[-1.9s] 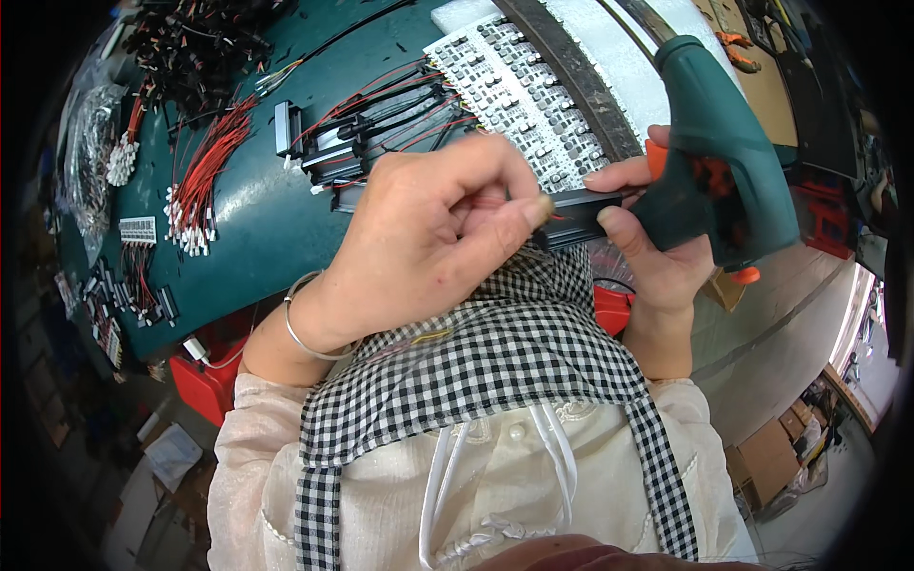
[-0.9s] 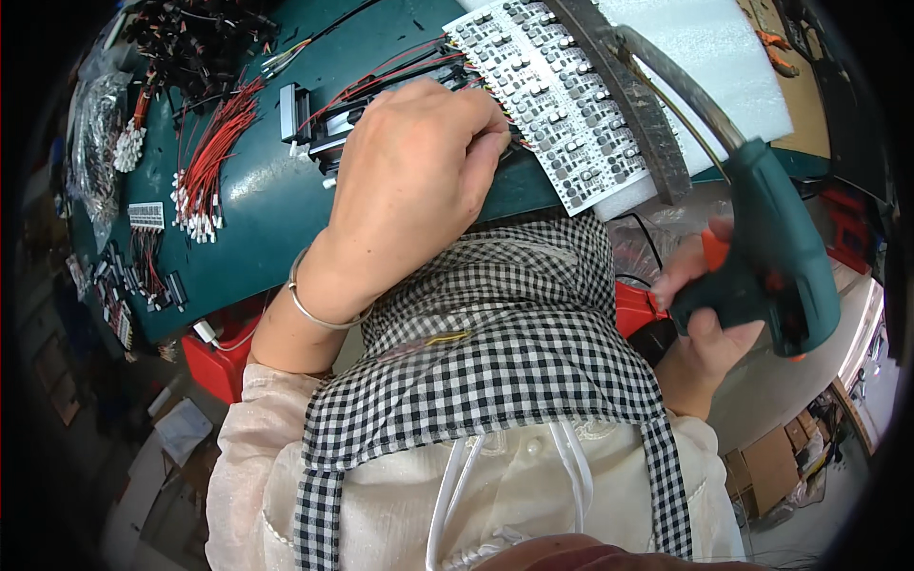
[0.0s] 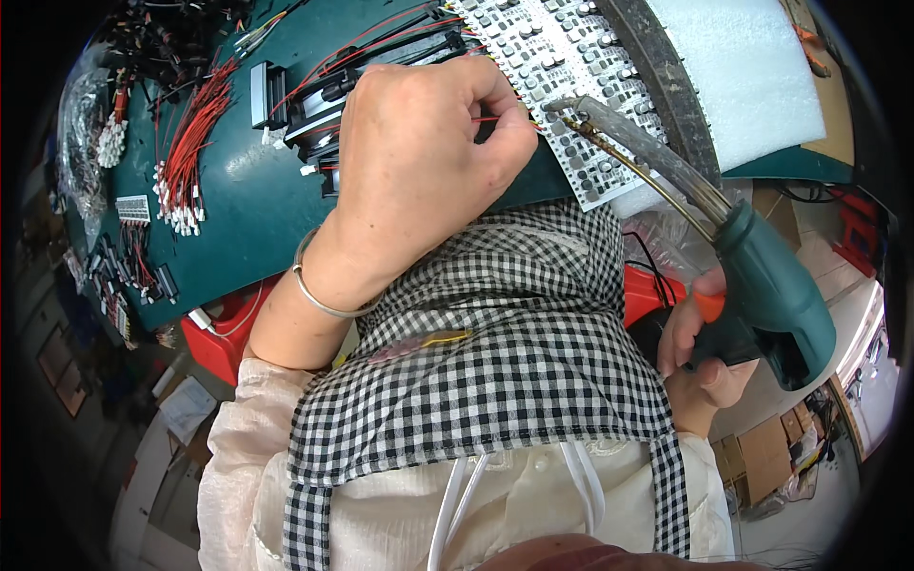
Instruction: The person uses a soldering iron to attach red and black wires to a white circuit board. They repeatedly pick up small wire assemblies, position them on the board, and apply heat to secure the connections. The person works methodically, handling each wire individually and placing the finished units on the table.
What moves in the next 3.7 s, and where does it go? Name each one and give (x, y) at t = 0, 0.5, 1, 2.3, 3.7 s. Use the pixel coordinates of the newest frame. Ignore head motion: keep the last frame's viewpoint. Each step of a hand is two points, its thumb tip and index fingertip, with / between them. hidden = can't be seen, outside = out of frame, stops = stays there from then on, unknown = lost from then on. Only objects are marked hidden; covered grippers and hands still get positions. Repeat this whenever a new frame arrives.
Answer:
green soldering gun: (757, 260) (764, 260) (748, 251) (786, 238) (808, 235)
right hand: (716, 369)/(708, 267) (725, 374)/(720, 276) (703, 373)/(708, 296) (738, 371)/(737, 252) (757, 370)/(751, 231)

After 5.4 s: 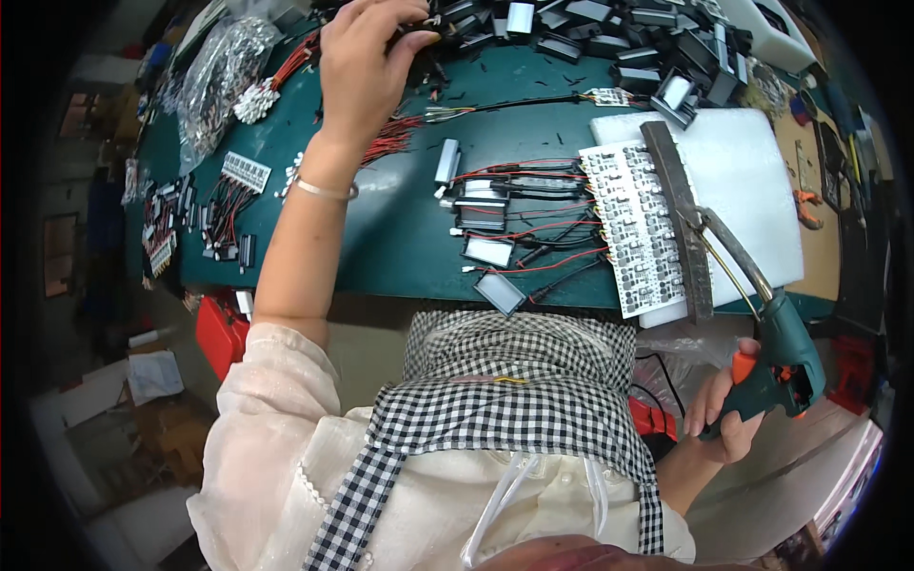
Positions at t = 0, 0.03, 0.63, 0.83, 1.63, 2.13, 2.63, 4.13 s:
green soldering gun: (780, 328) (781, 330) (753, 277) (756, 278) (753, 274) (763, 291) (742, 280) (732, 384)
black connector cable with colored leads: (424, 24) (440, 20) (645, 322) (641, 326) (637, 329) (631, 322) (626, 328) (602, 273)
left hand: (440, 40)/(434, 25) (447, 38)/(440, 21) (649, 319)/(646, 308) (644, 326)/(642, 308) (636, 347)/(646, 307) (630, 340)/(638, 306) (625, 343)/(629, 310) (604, 283)/(606, 266)
right hand: (735, 418)/(747, 334) (733, 416)/(747, 332) (656, 326)/(709, 267) (656, 327)/(709, 271) (648, 337)/(698, 272) (652, 338)/(711, 277) (644, 337)/(694, 274) (683, 450)/(705, 385)

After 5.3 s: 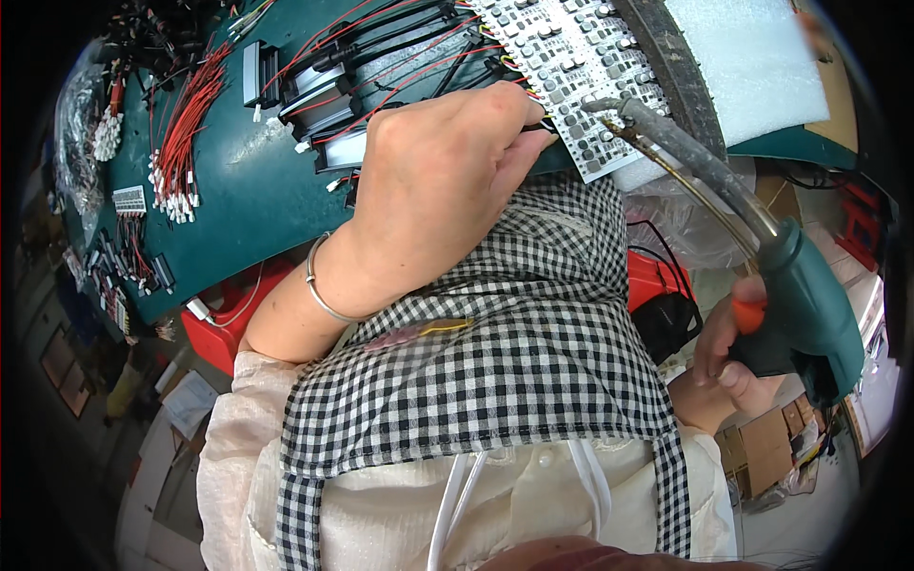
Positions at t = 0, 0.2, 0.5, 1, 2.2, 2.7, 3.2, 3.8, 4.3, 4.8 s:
green soldering gun: (800, 274) (792, 277) (776, 276) (758, 271) (796, 293) (766, 297) (764, 291) (749, 290) (804, 293) (789, 297)
right hand: (728, 373)/(746, 263) (720, 375)/(739, 271) (711, 369)/(732, 284) (692, 356)/(723, 275) (721, 383)/(746, 271) (699, 369)/(727, 293) (699, 367)/(725, 294) (683, 366)/(715, 301) (725, 378)/(746, 275) (715, 381)/(737, 284)

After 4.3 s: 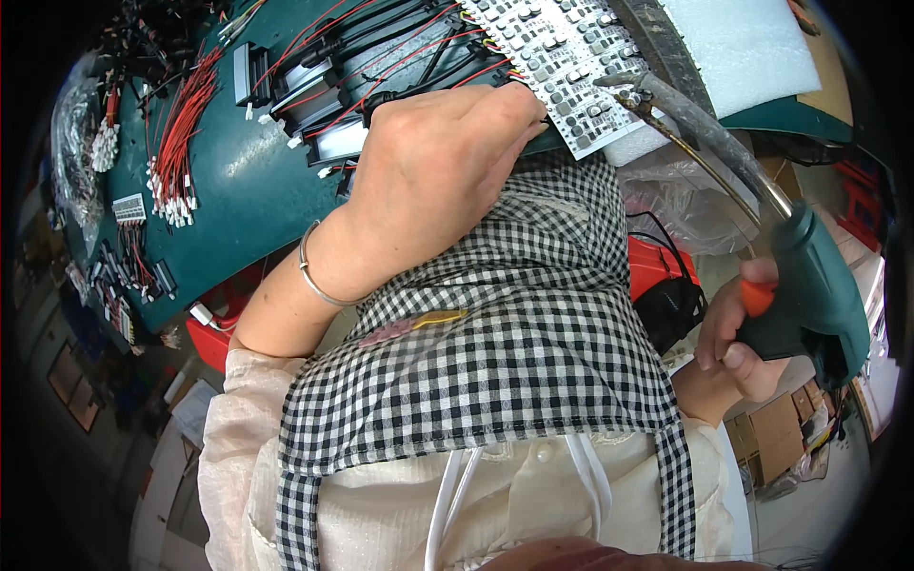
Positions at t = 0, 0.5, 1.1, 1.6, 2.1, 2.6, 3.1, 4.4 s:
green soldering gun: (807, 264) (791, 270) (791, 272) (769, 279) (747, 269) (801, 262) (818, 231) (837, 121)
left hand: (528, 129)/(532, 112) (529, 118)/(536, 110) (534, 136)/(538, 115) (538, 133)/(542, 120) (541, 133)/(542, 117) (540, 134)/(541, 119) (513, 152)/(526, 130) (488, 183)/(509, 151)
right hand: (731, 356)/(747, 249) (721, 359)/(738, 259) (717, 356)/(737, 261) (709, 353)/(729, 272) (680, 344)/(714, 276) (727, 353)/(744, 255) (748, 330)/(760, 209) (821, 285)/(753, 101)

